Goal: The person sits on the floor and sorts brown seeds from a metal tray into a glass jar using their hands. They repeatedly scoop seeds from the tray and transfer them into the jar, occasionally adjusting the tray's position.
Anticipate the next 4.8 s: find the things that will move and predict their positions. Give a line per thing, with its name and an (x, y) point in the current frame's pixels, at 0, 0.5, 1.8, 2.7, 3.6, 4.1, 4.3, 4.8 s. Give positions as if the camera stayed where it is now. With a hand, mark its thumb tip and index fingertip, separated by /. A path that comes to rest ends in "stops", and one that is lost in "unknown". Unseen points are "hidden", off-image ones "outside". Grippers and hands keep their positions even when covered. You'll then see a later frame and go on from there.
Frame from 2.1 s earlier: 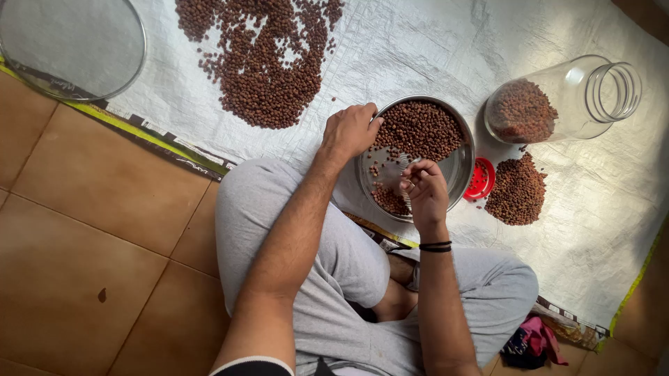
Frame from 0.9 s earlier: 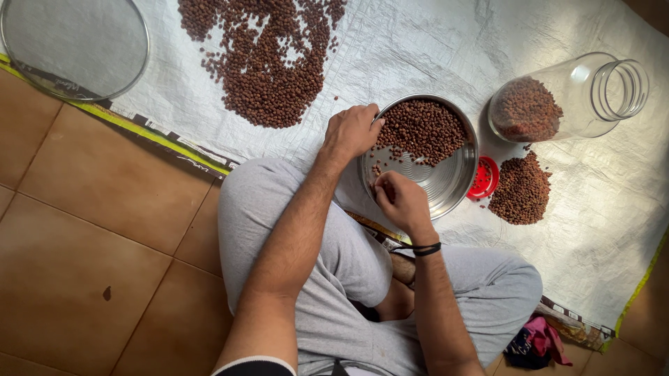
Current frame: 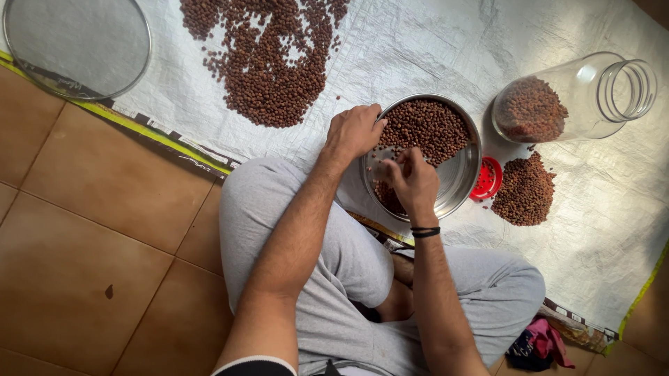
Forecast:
right hand: (385, 161)/(401, 162) (384, 172)/(402, 171) (404, 157)/(404, 146) (400, 159)/(404, 156) (395, 157)/(397, 151) (410, 148)/(412, 146) (423, 152)/(416, 148) (389, 155)/(386, 146)

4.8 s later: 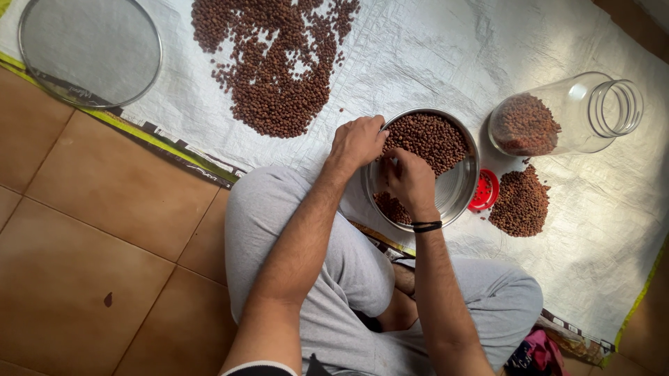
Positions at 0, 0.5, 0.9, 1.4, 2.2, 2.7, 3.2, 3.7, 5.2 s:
right hand: (390, 164)/(387, 154) (392, 165)/(392, 165) (393, 160)/(387, 144) (395, 165)/(393, 155) (390, 170)/(392, 164) (396, 158)/(394, 160) (390, 161)/(389, 161) (383, 153)/(387, 146) (376, 158)/(379, 152)

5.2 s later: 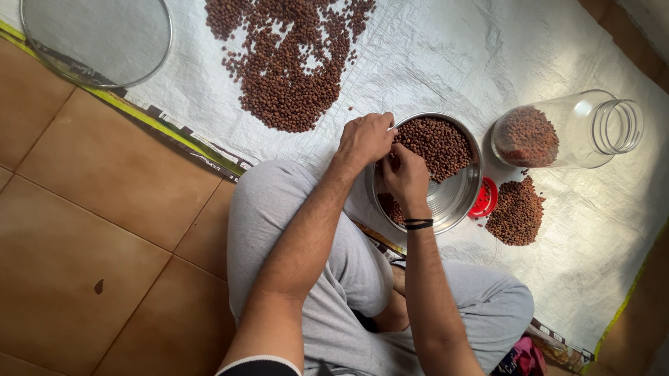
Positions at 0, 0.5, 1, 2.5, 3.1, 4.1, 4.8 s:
small bunch of brown seeds: hidden (470, 194) (486, 203) hidden hidden hidden hidden
right hand: (383, 156)/(387, 150) (481, 182)/(475, 185) (493, 200)/(489, 194) (433, 189)/(435, 187) (438, 191)/(441, 190) (441, 188)/(443, 181) (432, 185)/(437, 184)

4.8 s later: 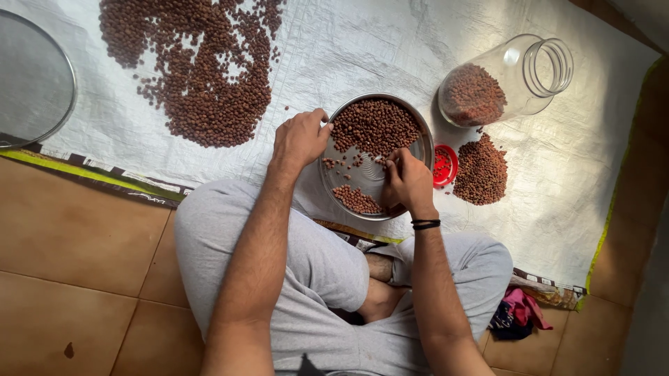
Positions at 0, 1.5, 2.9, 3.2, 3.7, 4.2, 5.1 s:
right hand: (390, 161)/(394, 159) (392, 154)/(393, 148) (398, 152)/(398, 153) (391, 156)/(393, 152) (388, 156)/(387, 150) (409, 151)/(406, 152) (385, 156)/(384, 149)

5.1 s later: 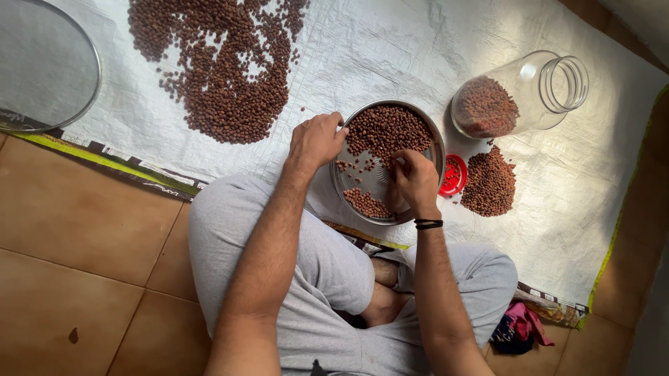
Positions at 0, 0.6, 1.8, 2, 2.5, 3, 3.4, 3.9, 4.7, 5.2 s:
small bunch of brown seeds: (415, 173) (413, 177) (417, 196) (419, 194) (468, 184) hidden hidden hidden hidden hidden
right hand: (396, 162)/(395, 155) (418, 176)/(416, 176) (413, 196)/(423, 194) (417, 196)/(423, 194) (482, 175)/(475, 173) (442, 170)/(445, 164) (412, 167)/(416, 164) (415, 170)/(412, 157) (417, 164)/(417, 161) (407, 166)/(408, 160)

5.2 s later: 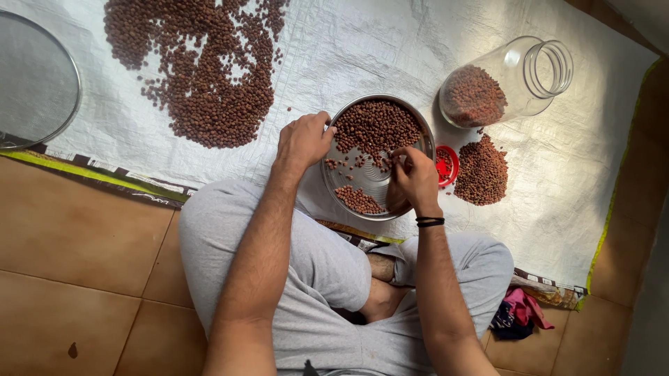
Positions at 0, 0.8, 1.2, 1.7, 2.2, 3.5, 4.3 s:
right hand: (397, 161)/(397, 154) (395, 170)/(399, 165) (437, 171)/(430, 167) (421, 170)/(421, 175) (389, 171)/(393, 171) (393, 185)/(389, 160) (393, 182)/(384, 164)

